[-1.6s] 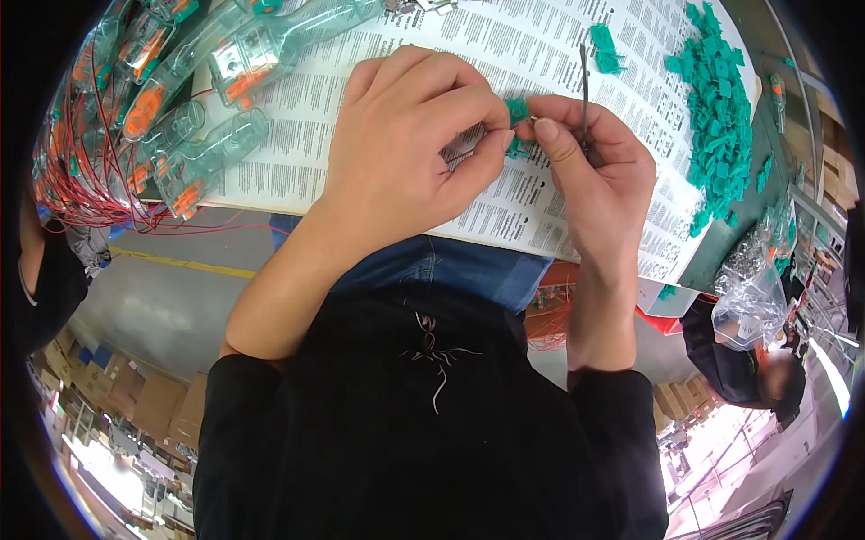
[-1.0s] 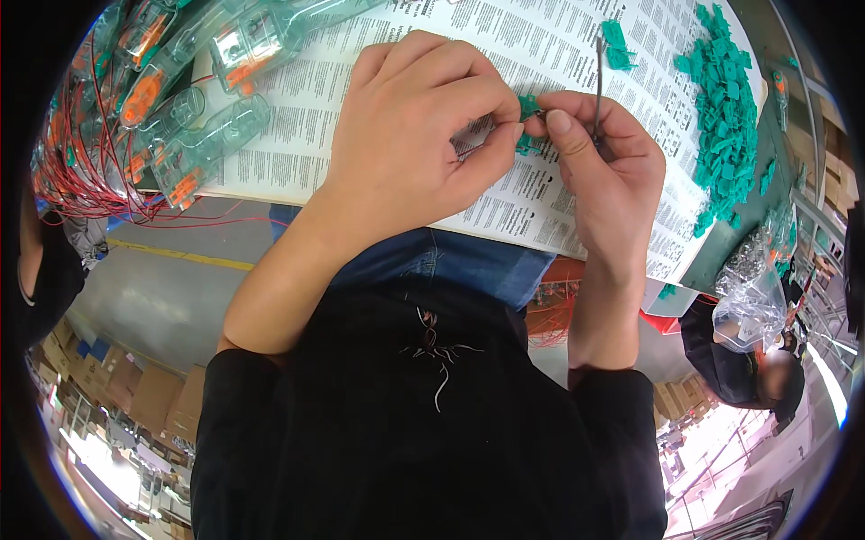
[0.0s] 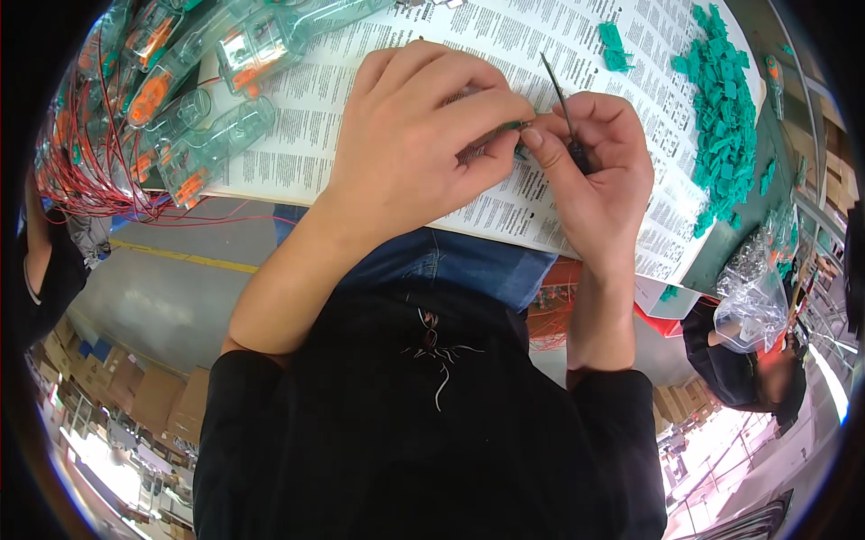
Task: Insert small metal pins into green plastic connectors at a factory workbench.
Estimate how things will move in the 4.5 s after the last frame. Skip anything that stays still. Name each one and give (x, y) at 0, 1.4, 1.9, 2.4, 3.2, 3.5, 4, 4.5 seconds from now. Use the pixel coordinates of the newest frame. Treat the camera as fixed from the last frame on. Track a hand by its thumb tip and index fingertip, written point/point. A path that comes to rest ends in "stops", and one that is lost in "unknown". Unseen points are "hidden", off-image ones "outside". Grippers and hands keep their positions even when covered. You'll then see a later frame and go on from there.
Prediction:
black-handled thin screwdriver: (566, 116) (539, 144) (544, 145) (546, 148) (553, 143) (543, 139) (554, 102) (561, 99)
green plastic connector: (520, 139) (509, 134) (505, 144) (504, 145) (507, 145) (507, 141) (513, 128) (513, 126)
red and black wire: (480, 144) (464, 150) stops
left hand: (492, 128)/(507, 114) (474, 151)/(487, 132) (477, 157)/(490, 135) (479, 158)/(491, 136) (484, 157)/(499, 135) (486, 153)/(502, 134) (491, 144)/(499, 136) (487, 155)/(482, 139)
right hand: (529, 131)/(544, 105) (525, 151)/(533, 139) (528, 155)/(536, 142) (533, 151)/(539, 140) (532, 150)/(539, 142) (530, 147)/(539, 143) stops

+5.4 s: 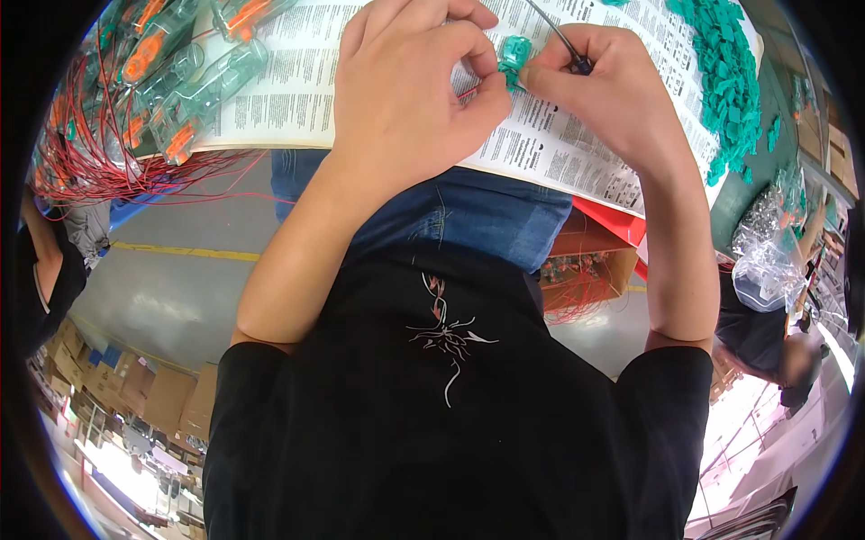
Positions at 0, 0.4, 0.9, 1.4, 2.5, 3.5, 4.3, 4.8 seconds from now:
black-handled thin screwdriver: (560, 35) (590, 62) (549, 87) (544, 84) (561, 65) hidden (524, 93) (519, 103)
left hand: (505, 79)/(490, 67) (490, 79)/(477, 72) (487, 76)/(478, 71) (488, 77)/(476, 74) (516, 80)/(524, 41) (500, 83)/(507, 40) (466, 89)/(453, 84) (468, 81)/(458, 73)
right hand: (530, 79)/(542, 85) (582, 90)/(575, 78) (586, 114)/(569, 86) (586, 113)/(567, 88) (593, 76)/(578, 67) (582, 55)/(558, 41) (516, 97)/(514, 79) (524, 105)/(510, 82)

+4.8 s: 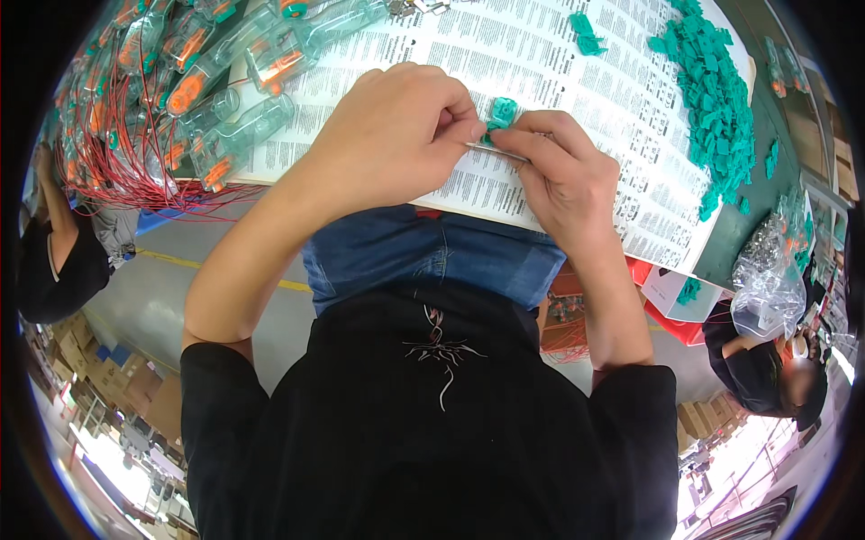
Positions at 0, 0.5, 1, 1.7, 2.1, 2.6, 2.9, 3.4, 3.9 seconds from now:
black-handled thin screwdriver: (511, 154) (504, 172) (536, 145) (546, 172) (638, 161) hidden hidden hidden hidden
green plastic connector: (500, 119) (498, 120) (499, 122) (508, 141) (546, 146) hidden hidden hidden hidden
red and black wire: (476, 136) (476, 131) (454, 124) (482, 136) (464, 175) hidden hidden hidden hidden
left hand: (465, 135)/(457, 129) (462, 128)/(443, 127) (465, 128)/(437, 122) (483, 146)/(485, 128) (461, 176)/(456, 156) unknown
right hand: (516, 155)/(501, 136) (519, 157)/(498, 143) (514, 136)/(511, 109) (519, 156)/(508, 136) (540, 156)/(541, 120) unknown

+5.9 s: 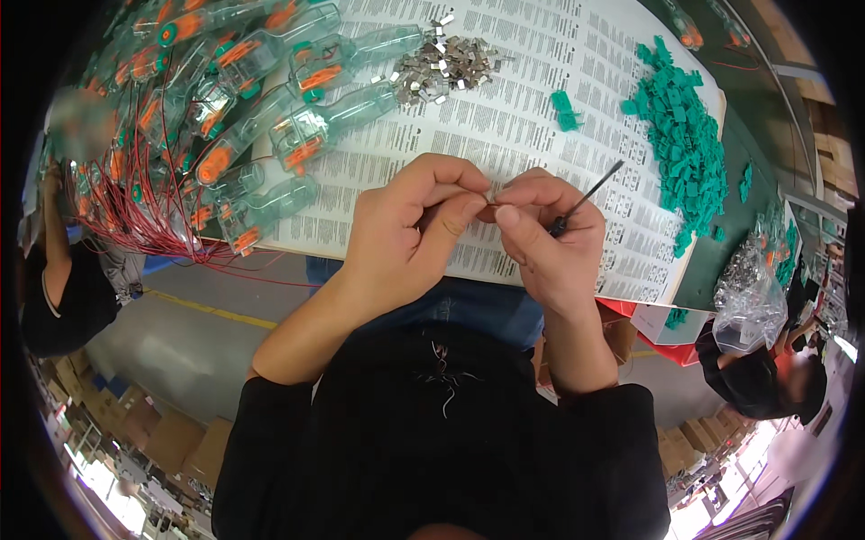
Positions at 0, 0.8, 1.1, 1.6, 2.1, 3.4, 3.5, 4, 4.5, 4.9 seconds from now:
black-handled thin screwdriver: (585, 197) (584, 197) (578, 219) (536, 237) (590, 129) (602, 91) (582, 55) (543, 3) (551, 103) (553, 100)
green plastic connector: (565, 111) (565, 111) (565, 111) (565, 111) (563, 110) (475, 171) stops
red and black wire: (484, 201) (485, 207) (481, 201) (476, 221) (425, 179) (450, 109) (449, 108) (447, 107) (450, 127) (451, 135)
left hand: (471, 195)/(478, 184) (480, 218)/(473, 210) (474, 210)/(467, 202) (457, 224)/(461, 212) (413, 187)/(415, 172) (451, 121)/(444, 121) (449, 121)/(443, 122) (450, 121)/(441, 121) (461, 136)/(453, 119) (464, 147)/(458, 129)
right hand: (504, 216)/(504, 194) (498, 214)/(503, 207) (489, 210)/(499, 205) (485, 232)/(487, 212) (563, 140)/(567, 113) (532, 92)/(532, 79) (523, 53)/(519, 41) (488, 38)/(482, 26) (496, 133)/(490, 113) (493, 147)/(498, 117)

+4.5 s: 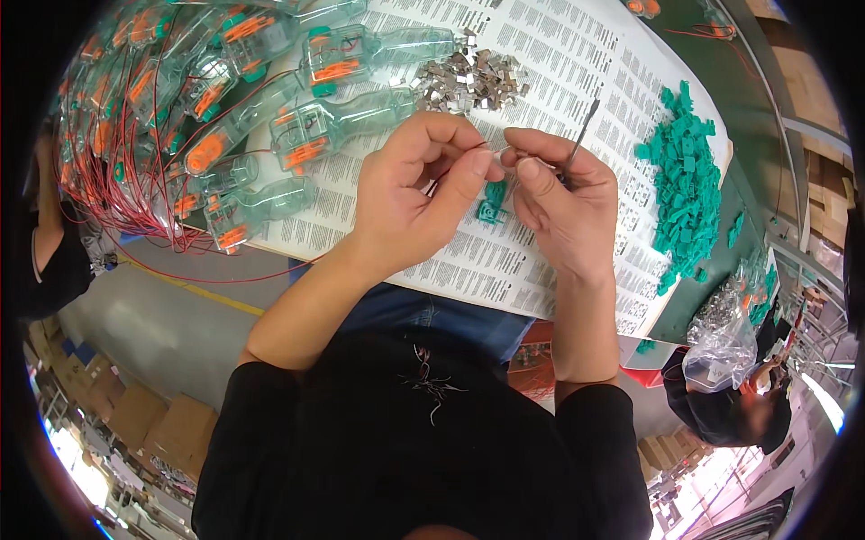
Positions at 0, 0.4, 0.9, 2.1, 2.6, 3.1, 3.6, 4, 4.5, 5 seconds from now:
black-handled thin screwdriver: (577, 142) (582, 141) (573, 144) (587, 189) (589, 206) (598, 242) (573, 286) (550, 287) (521, 225) (519, 231)
red and black wire: (470, 150) (471, 159) (471, 163) (458, 177) (471, 179) (480, 231) (471, 256) (461, 271) (464, 222) (462, 225)
small metal pin: (518, 154) (519, 162) (515, 167) (507, 174) (520, 183) (530, 229) (517, 250) (495, 268) hidden hidden
left hand: (481, 161)/(475, 141) (482, 174)/(479, 153) (485, 177)/(479, 155) (484, 187)/(473, 166) (484, 194)/(495, 163) (500, 234)/(509, 222) (493, 262)/(496, 247) (475, 275)/(478, 264) (471, 217)/(478, 208) (467, 221)/(476, 211)
right hand: (516, 162)/(512, 139) (512, 179)/(522, 147) (509, 180)/(516, 154) (500, 186)/(537, 162) (523, 191)/(540, 165) (538, 235)/(546, 216) (524, 255)/(527, 246) (500, 275)/(511, 261) (506, 226)/(508, 216) (505, 227)/(506, 221)

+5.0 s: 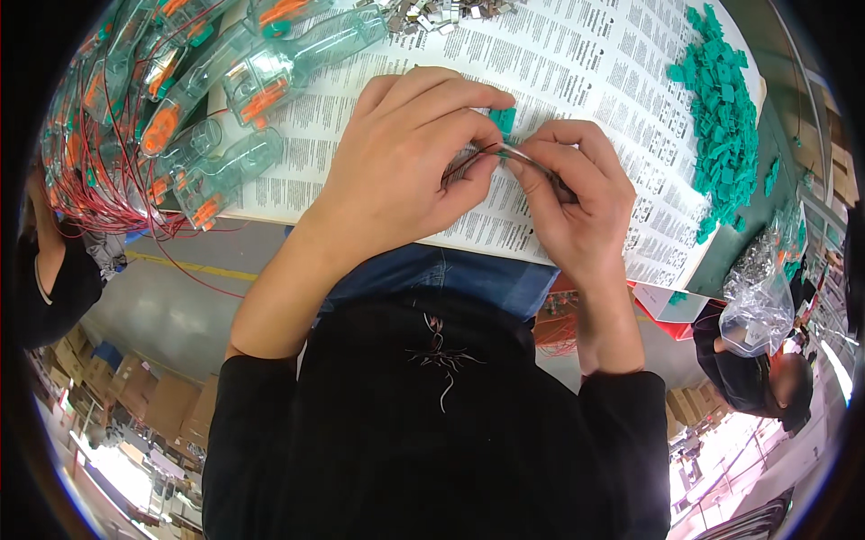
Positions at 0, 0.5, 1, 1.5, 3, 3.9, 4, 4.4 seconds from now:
black-handled thin screwdriver: (538, 165) (524, 165) (535, 169) (529, 163) (548, 134) (542, 129) (547, 124) (538, 120)
left hand: (473, 157)/(481, 144) (469, 158)/(475, 149) (475, 163)/(474, 156) (479, 165)/(481, 153) (477, 161)/(471, 152) (471, 168)/(457, 165) stops
right hand: (520, 162)/(520, 154) (518, 166)/(517, 158) (526, 170)/(526, 161) (525, 167)/(527, 158) (528, 169)/(540, 163) (525, 172)/(534, 172) stops

